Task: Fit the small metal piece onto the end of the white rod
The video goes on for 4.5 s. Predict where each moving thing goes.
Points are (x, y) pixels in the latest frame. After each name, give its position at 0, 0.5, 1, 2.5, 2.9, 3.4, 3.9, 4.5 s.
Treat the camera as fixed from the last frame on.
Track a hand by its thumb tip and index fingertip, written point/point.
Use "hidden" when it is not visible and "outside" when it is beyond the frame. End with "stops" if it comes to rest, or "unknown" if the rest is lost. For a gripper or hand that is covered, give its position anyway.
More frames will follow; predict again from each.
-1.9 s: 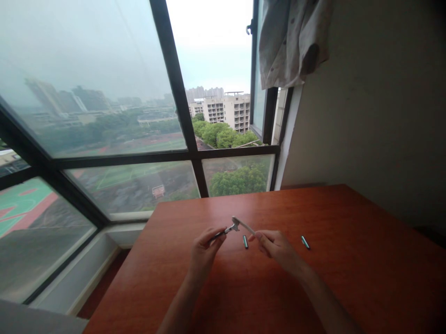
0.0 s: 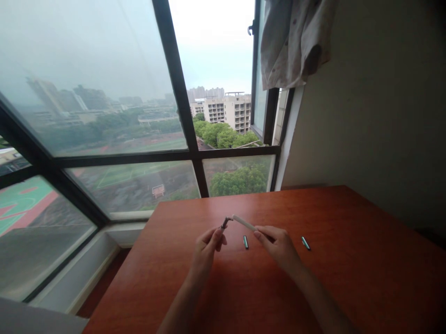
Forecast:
white toothbrush: (255, 229) (255, 230) (256, 231) (256, 231) (256, 230) (259, 228) (257, 230) (280, 235)
left hand: (221, 230)/(227, 230) (226, 233)/(233, 233) (226, 232)/(233, 233) (224, 231)/(230, 230) (222, 232)/(225, 227) (228, 235)/(225, 229) stops
right hand: (256, 233)/(252, 236) (257, 234)/(253, 233) (257, 234)/(253, 233) (257, 234)/(254, 233) (258, 233)/(256, 233) (261, 229)/(260, 238) (258, 232)/(253, 230) (280, 232)/(279, 238)

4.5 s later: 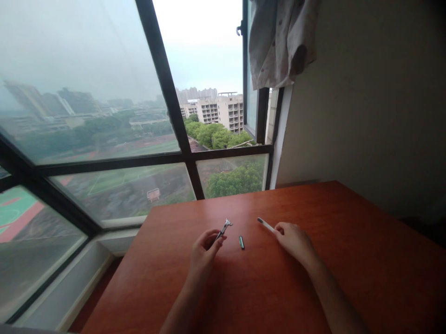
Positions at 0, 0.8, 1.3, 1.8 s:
white toothbrush: (276, 233) (289, 244) (294, 243) (295, 243)
right hand: (276, 231)/(276, 236) (287, 238)/(289, 239) (294, 236)/(293, 239) (291, 234)/(293, 235)

